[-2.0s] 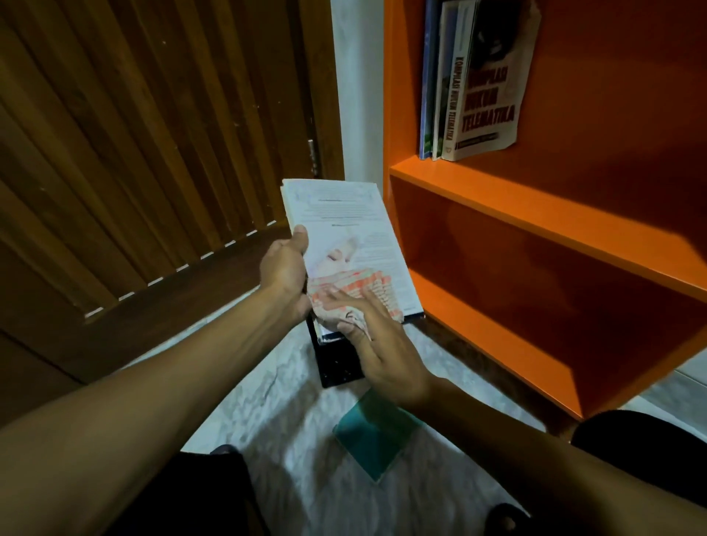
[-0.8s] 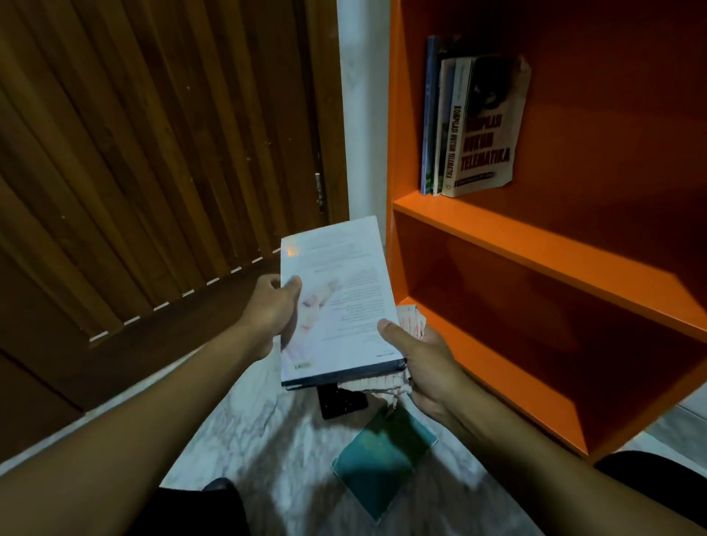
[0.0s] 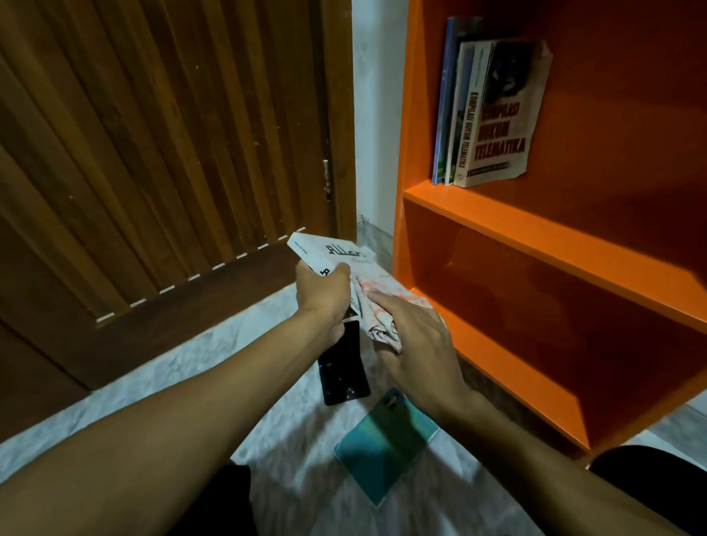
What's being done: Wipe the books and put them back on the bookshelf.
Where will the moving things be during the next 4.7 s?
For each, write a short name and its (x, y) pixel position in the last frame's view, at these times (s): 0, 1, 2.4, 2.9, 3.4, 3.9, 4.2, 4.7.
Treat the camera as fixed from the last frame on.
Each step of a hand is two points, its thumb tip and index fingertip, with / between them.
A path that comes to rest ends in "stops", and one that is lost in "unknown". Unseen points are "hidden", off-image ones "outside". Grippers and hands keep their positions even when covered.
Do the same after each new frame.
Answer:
white book titled Allah: (356, 276) (363, 315) (395, 324) (342, 272) (356, 264) (395, 221) (432, 160) (501, 130)
white cloth with red checks: (389, 315) (438, 255) (406, 290) (348, 347) (410, 368) (450, 311) (513, 211) (576, 200)
left hand: (342, 268)/(328, 257) (332, 261)/(344, 255) (370, 285)/(381, 274) (302, 245)/(304, 234) (312, 231)/(320, 215) (351, 252)/(357, 227) (402, 197)/(398, 193) (480, 163)/(474, 157)
right hand: (377, 343)/(369, 294) (406, 275)/(404, 248) (375, 303)/(382, 266) (356, 347)/(343, 352) (387, 306)/(399, 290) (452, 245)/(446, 247) (522, 138)/(535, 126) (605, 128)/(609, 128)

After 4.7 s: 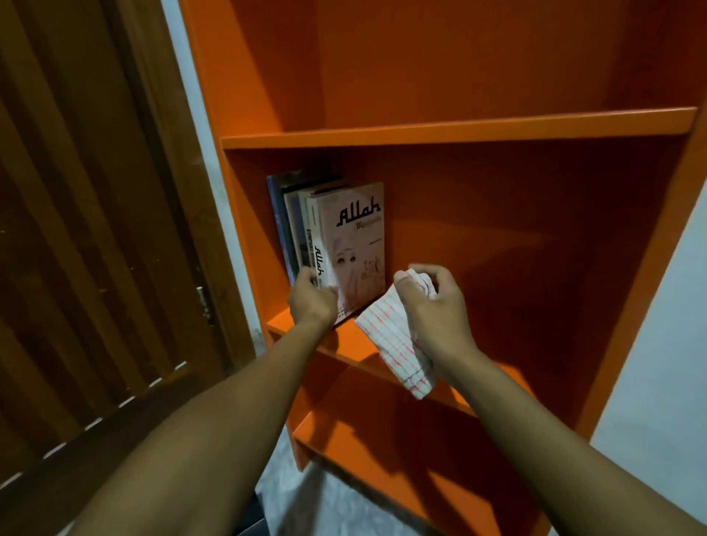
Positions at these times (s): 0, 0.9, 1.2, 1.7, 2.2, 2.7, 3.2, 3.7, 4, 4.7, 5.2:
white book titled Allah: (350, 250) (364, 261) stops
white cloth with red checks: (398, 335) (371, 394) (312, 471) (286, 520) (299, 516) (297, 525) (298, 523) (316, 525) (336, 496) outside outside
left hand: (328, 291)/(319, 289) (303, 302)/(291, 300) (243, 429)/(240, 425) outside outside outside outside outside (206, 501)/(219, 496) outside outside
right hand: (400, 271)/(406, 267) (364, 337)/(372, 332) (302, 420)/(308, 403) (267, 477)/(273, 457) (276, 477)/(282, 454) (275, 484)/(281, 462) (274, 486)/(282, 464) (306, 483)/(314, 498) (333, 457)/(351, 461) (277, 534)/(305, 527) outside

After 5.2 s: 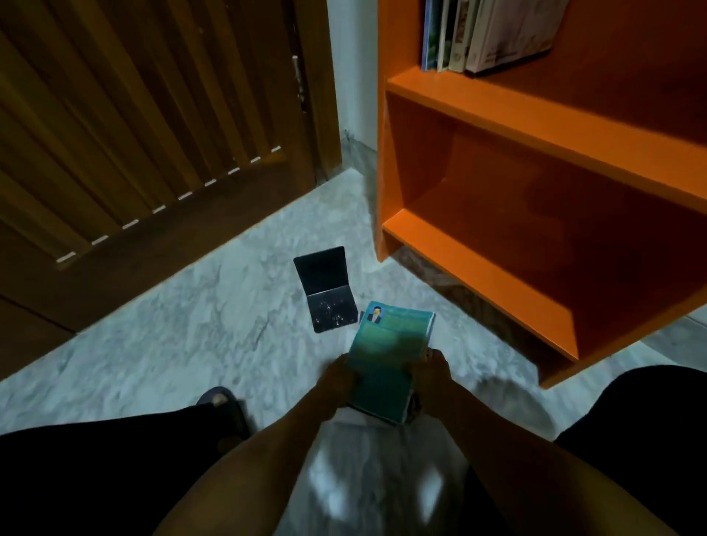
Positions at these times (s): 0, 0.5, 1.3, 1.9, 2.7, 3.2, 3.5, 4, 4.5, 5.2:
white cloth with red checks: (414, 404) (422, 303) (440, 119) (337, 232) (395, 148) (306, 227) (325, 309) (394, 228) (358, 226) (438, 147)
teal book titled Arbitrase Online: (388, 360) (371, 296) (352, 191) (280, 143) (360, 223) (285, 161) (261, 151) (309, 190) (311, 172) (314, 225)
blue-purple paperback book: (359, 418) (373, 381) stops
left hand: (369, 370)/(369, 362) (349, 303)/(350, 304) (313, 168)/(333, 184) (242, 148)/(264, 150) (343, 190)/(365, 186) (256, 160)/(275, 155) (224, 151)/(248, 143) (280, 180)/(297, 187) (338, 165)/(321, 142) (280, 165)/(292, 154)
right hand: (401, 367)/(410, 357) (393, 299)/(394, 289) (432, 106)/(406, 105) (347, 231)/(332, 240) (367, 147)/(361, 128) (318, 229)/(298, 227) (328, 260)/(321, 280) (355, 211)/(349, 200) (334, 240)/(349, 183) (461, 118)/(430, 121)

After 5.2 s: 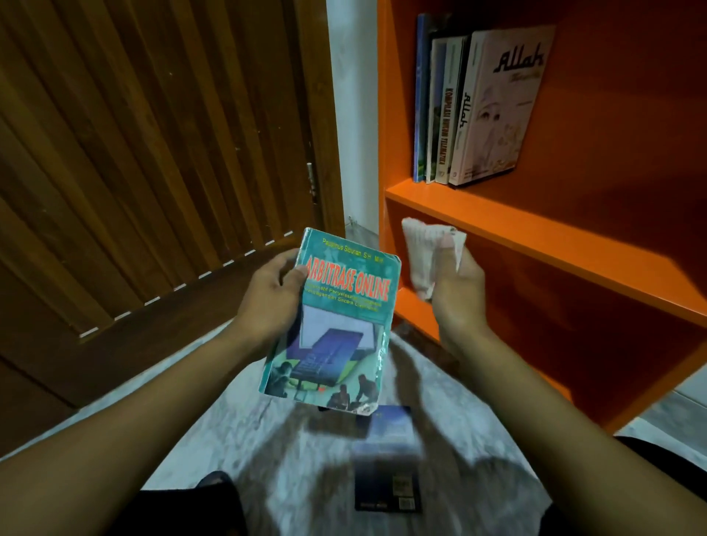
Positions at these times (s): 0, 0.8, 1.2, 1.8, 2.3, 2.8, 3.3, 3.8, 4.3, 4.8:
white cloth with red checks: (429, 252) (322, 351) (370, 303) (346, 296) (330, 398) (393, 360) (467, 249) (538, 191) (570, 192) (556, 212)
teal book titled Arbitrase Online: (334, 320) (282, 281) (301, 315) (337, 298) (293, 285) (340, 275) (419, 149) (522, 94) (536, 94) (551, 97)
left hand: (302, 263)/(311, 253) (238, 247)/(246, 239) (282, 266)/(292, 251) (313, 258)/(323, 239) (253, 248)/(263, 233) (300, 234)/(311, 206) (357, 201)/(369, 190) (463, 147)/(465, 139) (476, 149)/(468, 145) (480, 155)/(463, 155)
right hand: (445, 232)/(421, 232) (328, 337)/(323, 342) (387, 261)/(374, 286) (334, 326)/(325, 291) (322, 351)/(313, 362) (373, 297)/(366, 285) (447, 177)/(452, 168) (560, 166)/(549, 158) (589, 161)/(582, 157) (568, 186)/(565, 180)

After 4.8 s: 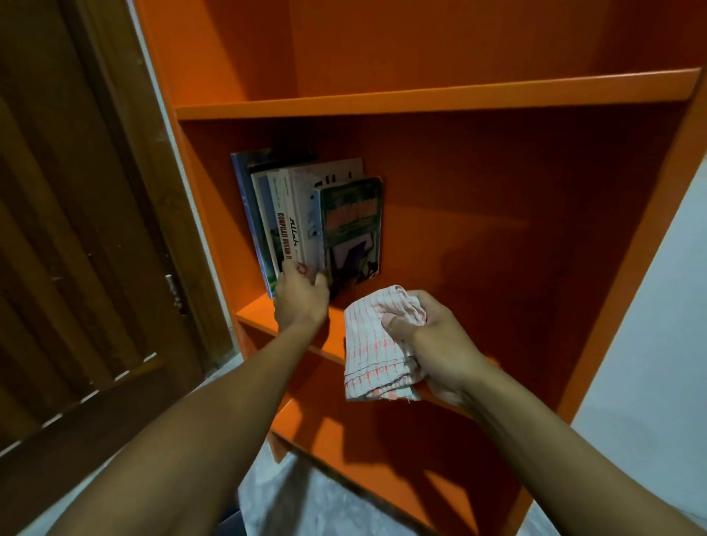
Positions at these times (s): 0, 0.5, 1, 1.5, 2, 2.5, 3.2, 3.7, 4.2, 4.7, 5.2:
white cloth with red checks: (380, 344) (346, 370) (420, 348) (430, 332) (431, 332) (405, 339) (407, 340) (315, 388) (243, 460) (263, 459) (265, 459)
teal book titled Arbitrase Online: (351, 234) (366, 252) (378, 302) (379, 288) (411, 273) (340, 241) (346, 236) (343, 242) stops
left hand: (319, 273)/(305, 273) (274, 325)/(266, 320) (393, 326)/(388, 314) (407, 316)/(393, 317) (404, 279)/(405, 259) (316, 273)/(317, 264) (330, 271)/(327, 282) (243, 375)/(250, 371) outside outside outside
right hand: (385, 316)/(382, 310) (362, 342)/(360, 337) (443, 319)/(446, 308) (453, 299)/(455, 287) (448, 303)/(451, 289) (422, 309)/(425, 295) (425, 309)/(427, 296) (319, 356)/(318, 353) (245, 430)/(246, 427) (262, 430)/(265, 428) (262, 428)/(263, 423)

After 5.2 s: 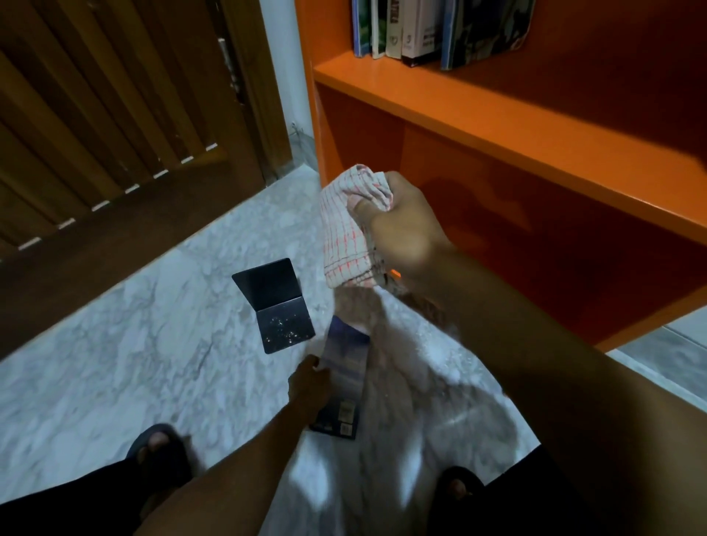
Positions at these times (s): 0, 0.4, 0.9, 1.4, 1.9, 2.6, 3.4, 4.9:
white cloth with red checks: (353, 229) (363, 241) (339, 233) (353, 225) (288, 191) (326, 224) (203, 285) (264, 272)
blue-purple paperback book: (341, 377) (257, 294) (105, 226) (108, 226) (126, 245) outside (79, 204) (7, 300)
left hand: (326, 363)/(326, 366) (254, 271)/(260, 272) (180, 196)/(202, 189) (191, 187)/(216, 181) (199, 185)/(232, 181) (172, 213)/(202, 208) (146, 185)/(165, 174) (208, 202)/(220, 193)
right hand: (353, 193)/(353, 191) (360, 211)/(360, 215) (303, 227)/(303, 211) (349, 189)/(323, 208) (264, 214)/(267, 159) (342, 171)/(312, 193) (196, 325)/(160, 290) (259, 294)/(243, 241)

